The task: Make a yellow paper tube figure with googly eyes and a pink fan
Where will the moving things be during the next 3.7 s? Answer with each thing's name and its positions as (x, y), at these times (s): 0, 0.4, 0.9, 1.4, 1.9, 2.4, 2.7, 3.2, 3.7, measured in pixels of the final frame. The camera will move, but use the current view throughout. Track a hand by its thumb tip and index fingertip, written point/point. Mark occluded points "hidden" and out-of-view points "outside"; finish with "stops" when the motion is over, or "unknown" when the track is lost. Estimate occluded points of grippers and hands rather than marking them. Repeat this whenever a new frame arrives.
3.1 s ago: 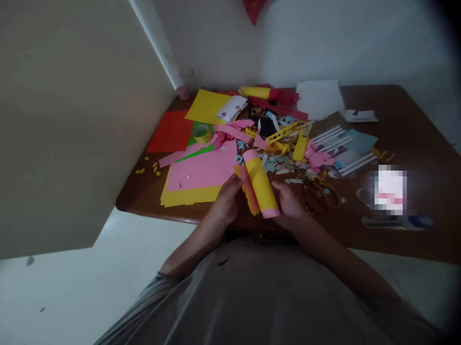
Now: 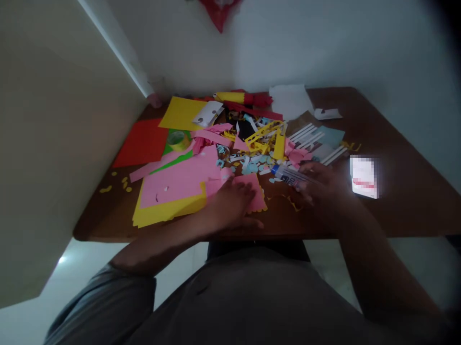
clear glue bottle with blue cap: (292, 175) (261, 166) (261, 165) (254, 175) (254, 177) (254, 187) (257, 186) (258, 197) (259, 202)
left hand: (260, 227)/(256, 195) (256, 225)/(256, 197) (258, 226)/(256, 198) (257, 225)/(256, 198) (249, 212)/(256, 201) (246, 211)/(254, 198) stops
right hand: (299, 185)/(301, 175) (258, 167)/(265, 166) (259, 164)/(265, 162) (253, 171)/(260, 171) (256, 173)/(261, 171) (255, 182)/(259, 181) (258, 181)/(264, 181) (258, 192)/(266, 193) (259, 198)/(269, 200)

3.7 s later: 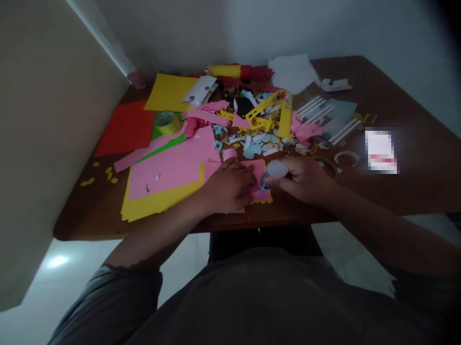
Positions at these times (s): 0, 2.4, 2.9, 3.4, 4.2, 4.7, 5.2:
pink paper tube: (230, 156) (233, 180) (233, 180) (233, 180) (236, 183) stops
yellow and pink scalloped paper: (246, 181) (237, 181) (237, 181) (237, 181) (238, 176) (234, 176) (230, 177)
clear glue bottle with blue cap: (273, 174) (393, 167) (382, 167) (370, 158) stops
right hand: (265, 180)/(276, 182) (343, 171)/(367, 170) (347, 178)/(359, 173) unknown

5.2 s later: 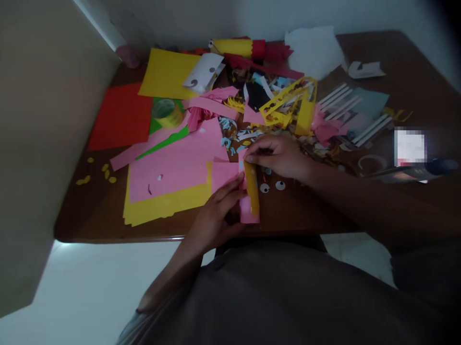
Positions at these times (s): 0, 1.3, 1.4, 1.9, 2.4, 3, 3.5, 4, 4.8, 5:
right hand: (243, 159)/(245, 158) (241, 160)/(242, 153) (241, 158)/(242, 153) (255, 176)/(245, 172) (253, 175)/(249, 178) (274, 165)/(275, 168) (268, 176)/(266, 180) (277, 171)/(250, 166) (268, 176)/(245, 168) (267, 177)/(246, 175)

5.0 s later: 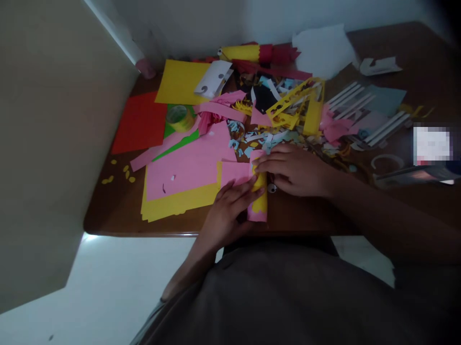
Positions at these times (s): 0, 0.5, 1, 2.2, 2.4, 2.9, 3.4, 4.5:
left hand: (249, 217)/(264, 190) (251, 216)/(259, 196) (251, 215)/(257, 199) (249, 216)/(257, 207) (250, 216)/(258, 209) (250, 214)/(255, 209) (251, 214)/(255, 208) (252, 215)/(254, 205)

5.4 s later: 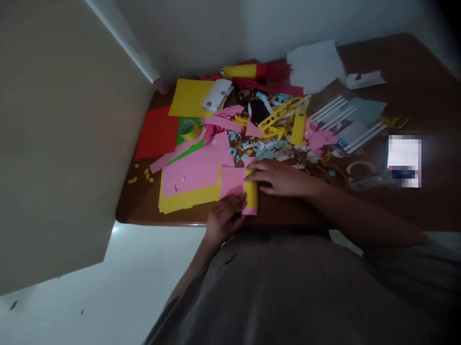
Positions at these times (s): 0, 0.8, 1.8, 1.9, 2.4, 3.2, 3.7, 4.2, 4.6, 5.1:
pink paper tube: (250, 188) (250, 189) (249, 184) (249, 183) (242, 175) (235, 172) (226, 180) (235, 180) stops
yellow and pink scalloped paper: (240, 184) (240, 184) (246, 200) (248, 200) (245, 195) (243, 190) stops
left hand: (245, 213)/(246, 205) (252, 217)/(249, 199) (229, 205)/(227, 195) (231, 207)/(227, 195) (230, 207)/(222, 191) (229, 206)/(220, 192) (213, 191)/(207, 180) (225, 190)/(223, 180) (229, 196)/(219, 177) (232, 197)/(221, 178)
right hand: (261, 186)/(245, 182) (261, 185)/(240, 166) (248, 187)/(254, 184) (249, 187)/(255, 185) (247, 184)/(244, 175) (242, 178)/(234, 171) (239, 180)/(228, 174) (241, 184)/(225, 176) (244, 180)/(233, 177) (245, 182)/(232, 179)

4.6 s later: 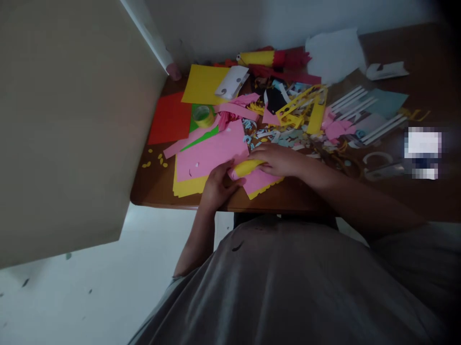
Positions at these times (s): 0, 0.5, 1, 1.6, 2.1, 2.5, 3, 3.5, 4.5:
pink paper tube: (248, 168) (247, 169) (251, 173) (244, 176) (247, 179) (250, 184) (251, 185) (246, 176) (255, 160)
yellow and pink scalloped paper: (255, 175) (255, 178) (255, 180) (248, 180) (250, 182) (251, 184) (252, 185) (250, 176) (259, 162)
left hand: (242, 182)/(233, 164) (245, 183)/(235, 164) (244, 184)/(244, 172) (237, 188)/(237, 178) (240, 193)/(244, 186) (244, 198)/(246, 186) (248, 198)/(243, 184) (247, 187)/(222, 159) (251, 161)/(238, 139)
right hand: (258, 167)/(247, 164) (259, 169)/(246, 166) (262, 172)/(248, 169) (254, 170)/(243, 169) (260, 174)/(248, 172) (262, 178)/(251, 178) (263, 180)/(247, 175) (255, 183)/(251, 171) (261, 177)/(259, 157)

